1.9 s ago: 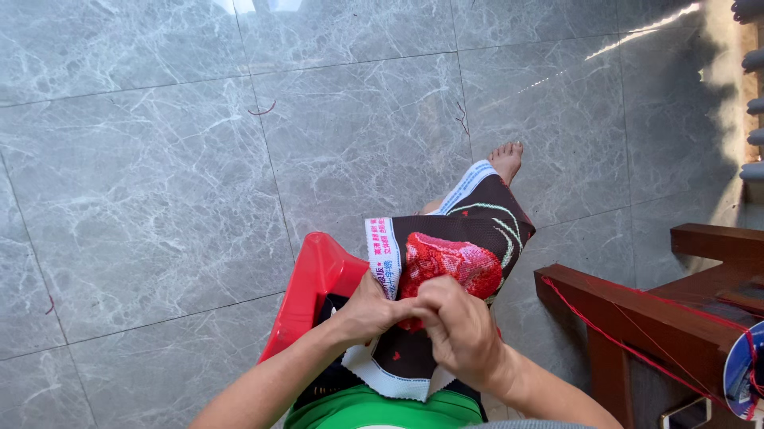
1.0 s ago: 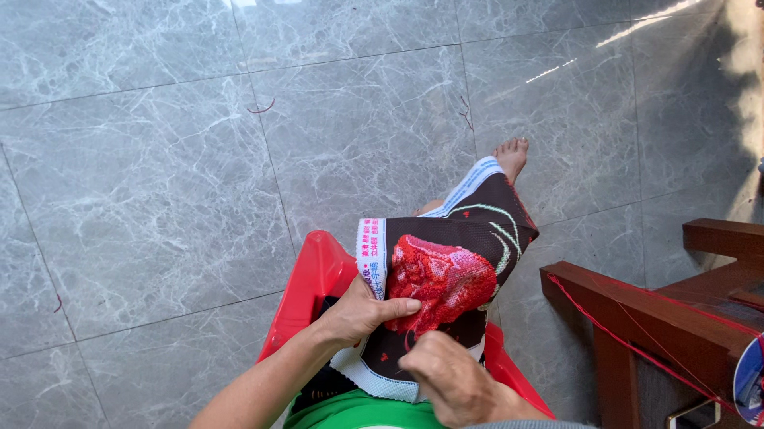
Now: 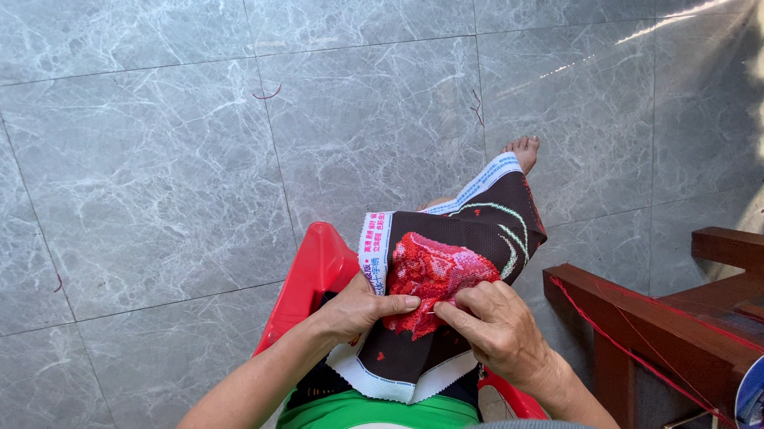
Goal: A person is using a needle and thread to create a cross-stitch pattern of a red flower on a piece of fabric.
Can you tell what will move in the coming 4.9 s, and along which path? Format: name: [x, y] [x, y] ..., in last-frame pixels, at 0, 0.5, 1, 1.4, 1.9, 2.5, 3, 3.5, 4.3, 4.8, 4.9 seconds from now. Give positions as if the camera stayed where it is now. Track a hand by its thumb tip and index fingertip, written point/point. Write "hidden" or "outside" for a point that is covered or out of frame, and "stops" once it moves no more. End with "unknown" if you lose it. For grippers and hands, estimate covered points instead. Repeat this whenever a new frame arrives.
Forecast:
dark cross-stitch fabric with red flower: [442, 272] [440, 271] [442, 270] [443, 270] [441, 263] [432, 263] [427, 262] [423, 264] [423, 258] [412, 279] [415, 283]
needle with red thread: [430, 310] [429, 307] [429, 306] [427, 303] [421, 296] [422, 294] [422, 300] [424, 310] [421, 302] [414, 290] [417, 290]
left hand: [420, 302]/[426, 267] [420, 302]/[429, 271] [419, 301]/[425, 266] [419, 300]/[427, 270] [416, 294]/[419, 263] [425, 318]/[416, 257] [417, 310]/[413, 256] [422, 309]/[419, 252] [424, 315]/[419, 250] [391, 406]/[387, 383] [394, 404]/[388, 363]
right hand: [455, 311]/[436, 304] [453, 306]/[434, 303] [453, 305]/[435, 305] [442, 307]/[435, 305] [428, 299]/[423, 294] [429, 291]/[431, 296] [440, 299]/[431, 301] [432, 304]/[417, 313] [431, 300]/[421, 309] [426, 286]/[425, 298] [425, 285]/[423, 295]

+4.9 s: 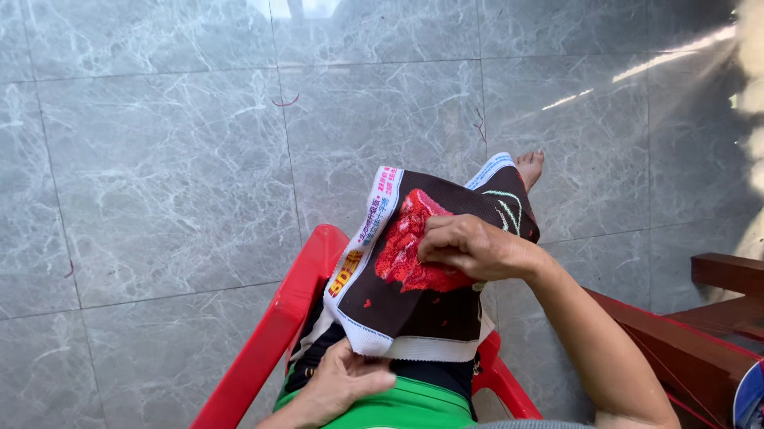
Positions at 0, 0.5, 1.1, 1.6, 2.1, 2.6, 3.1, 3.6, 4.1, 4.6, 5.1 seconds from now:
dark cross-stitch fabric with red flower: [418, 255] [438, 275] [463, 237] [457, 218] [451, 211] [614, 389] [450, 341] [451, 265] stops
needle with red thread: [419, 261] [419, 250] [420, 251] [420, 232] [426, 226] outside [471, 309] [449, 246] stops
left hand: [392, 380]/[387, 344] [360, 269]/[380, 242] [410, 257]/[402, 236] [415, 236]/[411, 215] [421, 236]/[414, 211] outside/[628, 426] [456, 308]/[463, 283] [441, 250]/[445, 223] [436, 239]/[442, 221] [436, 242]/[447, 221] [438, 239]/[418, 177]
right hand: [427, 257]/[424, 266] [429, 251]/[421, 253] [430, 256]/[425, 250] [429, 238]/[424, 230] [436, 232]/[429, 226] outside [477, 314]/[475, 308] [458, 255]/[455, 242] [462, 248]/[453, 236] [462, 242]/[451, 239] [460, 248]/[452, 245]

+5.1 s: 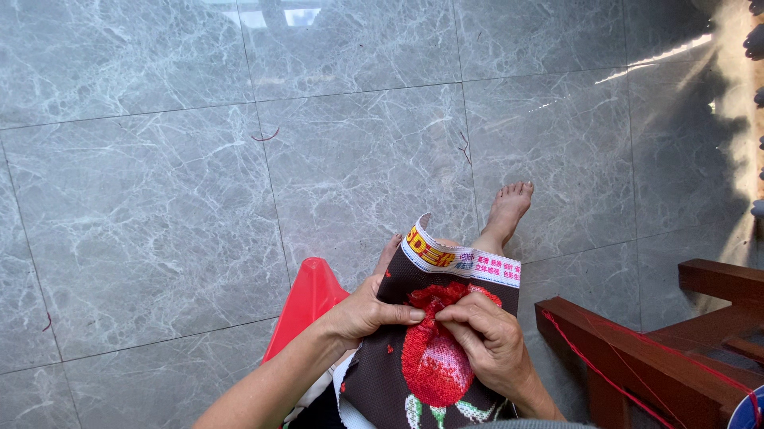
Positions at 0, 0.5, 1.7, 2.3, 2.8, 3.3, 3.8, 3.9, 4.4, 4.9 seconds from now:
dark cross-stitch fabric with red flower: [432, 338] [435, 344] [437, 351] stops
needle with red thread: [433, 317] [438, 323] [441, 330] [442, 332] [444, 329] [439, 324] [437, 326] stops
left hand: [422, 316]/[400, 235] [427, 323]/[438, 280] [431, 330]/[432, 265] [431, 332]/[438, 279] [423, 310]/[439, 293] [424, 323]/[412, 249] [424, 323]/[409, 243] [424, 327]/[410, 244] stops
right hand: [446, 320]/[437, 318] [452, 327]/[442, 323] [451, 334]/[445, 332] [450, 335]/[448, 334] [454, 334]/[448, 332] [449, 330]/[442, 326] [450, 331]/[439, 328] stops

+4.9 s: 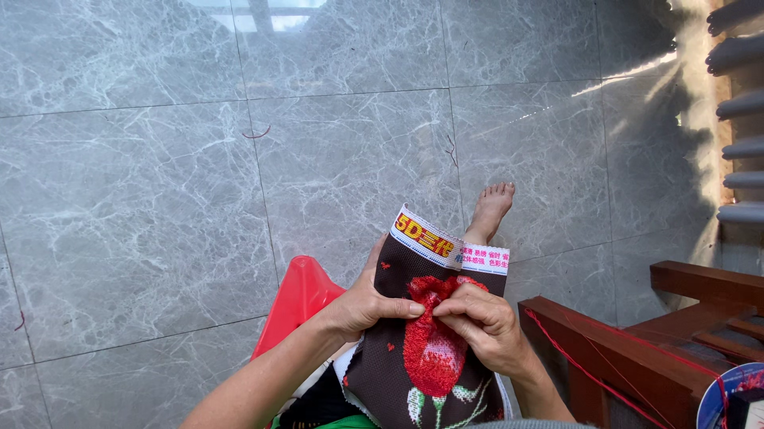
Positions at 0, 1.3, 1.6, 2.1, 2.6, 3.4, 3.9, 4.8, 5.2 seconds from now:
dark cross-stitch fabric with red flower: [430, 331] [431, 332] [427, 341] [425, 349] [437, 332] [448, 329] [443, 327] [454, 330] [449, 328]
needle with red thread: [431, 312] [440, 311] [428, 321] [424, 337] [425, 341] [444, 337] [417, 352] [426, 371] [404, 390]
left hand: [420, 312]/[406, 232] [428, 309]/[409, 237] [430, 318]/[409, 251] [436, 325]/[420, 268] [443, 325]/[417, 249] [448, 328]/[414, 239] [438, 319]/[414, 252] [442, 324]/[411, 236] [439, 315]/[412, 238]
right hand: [441, 315]/[433, 314] [441, 318]/[446, 303] [443, 332]/[433, 319] [428, 337]/[428, 330] [435, 341]/[429, 338] [450, 345]/[453, 337] [427, 351]/[423, 349] [441, 383]/[433, 374] [412, 400]/[402, 397]

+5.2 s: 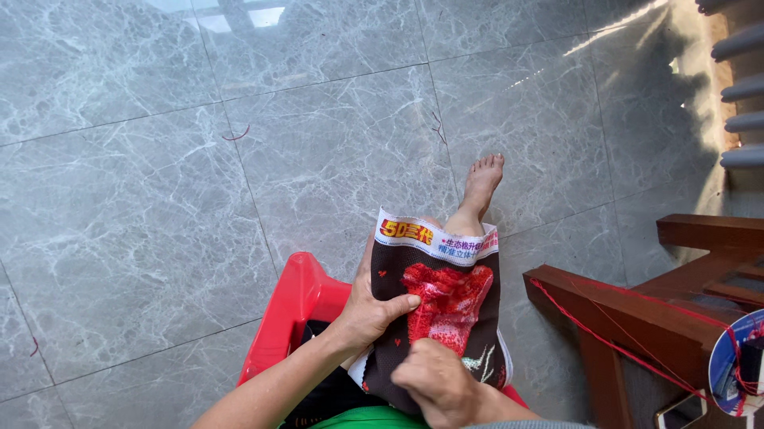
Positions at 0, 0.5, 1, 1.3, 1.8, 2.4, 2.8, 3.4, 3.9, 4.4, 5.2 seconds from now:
dark cross-stitch fabric with red flower: [436, 307] [435, 311] [432, 313] [432, 308] [434, 307] [426, 308] [426, 307] [424, 310] [424, 312] [427, 316] [428, 322]
needle with red thread: [395, 374] [465, 314] [455, 305] [452, 330] [394, 369] [428, 296] [427, 297] [425, 295] [426, 299] [427, 302] [431, 309]
left hand: [423, 296]/[391, 221] [422, 294]/[396, 228] [422, 298]/[390, 216] [419, 296]/[392, 233] [423, 298]/[411, 234] [414, 293]/[374, 217] [415, 295]/[372, 217] [416, 295]/[415, 250] [418, 299]/[415, 248] [419, 300]/[419, 279] [421, 310]/[429, 288]
right hand: [403, 383]/[393, 381] [496, 303]/[496, 301] [466, 308]/[456, 301] [465, 341]/[456, 337] [410, 378]/[395, 372] [453, 303]/[436, 292] [449, 306]/[435, 293] [440, 305]/[432, 292] [445, 301]/[429, 295] [451, 298]/[431, 299] [448, 306]/[433, 308]

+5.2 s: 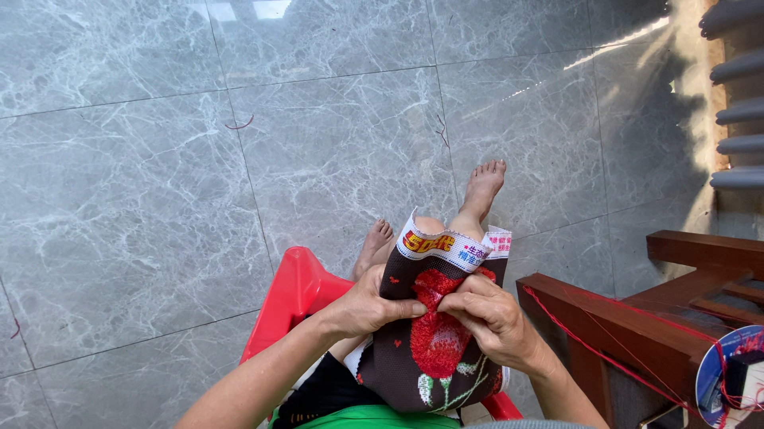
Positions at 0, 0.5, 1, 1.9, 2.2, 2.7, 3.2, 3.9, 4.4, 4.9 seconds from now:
dark cross-stitch fabric with red flower: [432, 322] [435, 324] [440, 325] [434, 328] [430, 335] [422, 334] [444, 337] [445, 326] [436, 317] [431, 310]
needle with red thread: [436, 310] [437, 312] [445, 310] [443, 304] [439, 343] [414, 347] [398, 385] [402, 368] [459, 320] [436, 305]
left hand: [426, 310]/[434, 289] [428, 312]/[437, 284] [434, 315]/[440, 283] [432, 305]/[427, 280] [437, 310]/[430, 293] [439, 311]/[428, 294] [435, 324]/[417, 278] [427, 303]/[426, 279] [428, 303]/[423, 272] [425, 298]/[425, 273]
right hand: [453, 307]/[438, 308] [449, 313]/[442, 312] [449, 317]/[451, 307] [472, 353]/[464, 342] [447, 357]/[443, 340] [426, 364]/[418, 339] [401, 382]/[405, 384] [378, 388]/[383, 386] [477, 339]/[470, 328] [458, 318]/[443, 304]

